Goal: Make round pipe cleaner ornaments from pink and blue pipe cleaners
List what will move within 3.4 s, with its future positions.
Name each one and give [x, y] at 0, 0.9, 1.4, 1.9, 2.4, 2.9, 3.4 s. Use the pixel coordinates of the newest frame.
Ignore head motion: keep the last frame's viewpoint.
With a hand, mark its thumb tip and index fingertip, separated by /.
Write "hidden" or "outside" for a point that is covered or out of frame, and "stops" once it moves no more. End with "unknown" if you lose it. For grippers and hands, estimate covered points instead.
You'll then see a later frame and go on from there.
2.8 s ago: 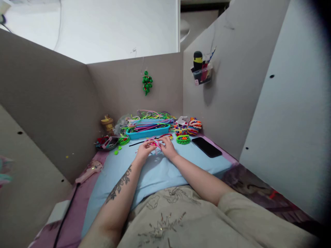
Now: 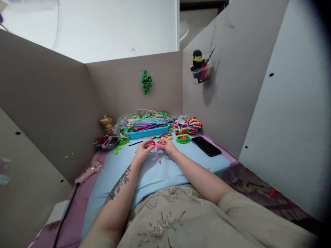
pink pipe cleaner ornament: [155, 146] [154, 143] [137, 143] [152, 143] [155, 145] stops
left hand: [154, 146]/[153, 141] [153, 144]/[151, 140] [138, 139]/[133, 138] [152, 143]/[149, 138] [156, 146]/[154, 142] stops
right hand: [157, 146]/[159, 142] [156, 145]/[154, 144] [151, 158]/[147, 159] [159, 143]/[156, 142] [159, 143]/[157, 143] [156, 145]/[153, 143] [156, 145]/[155, 144]

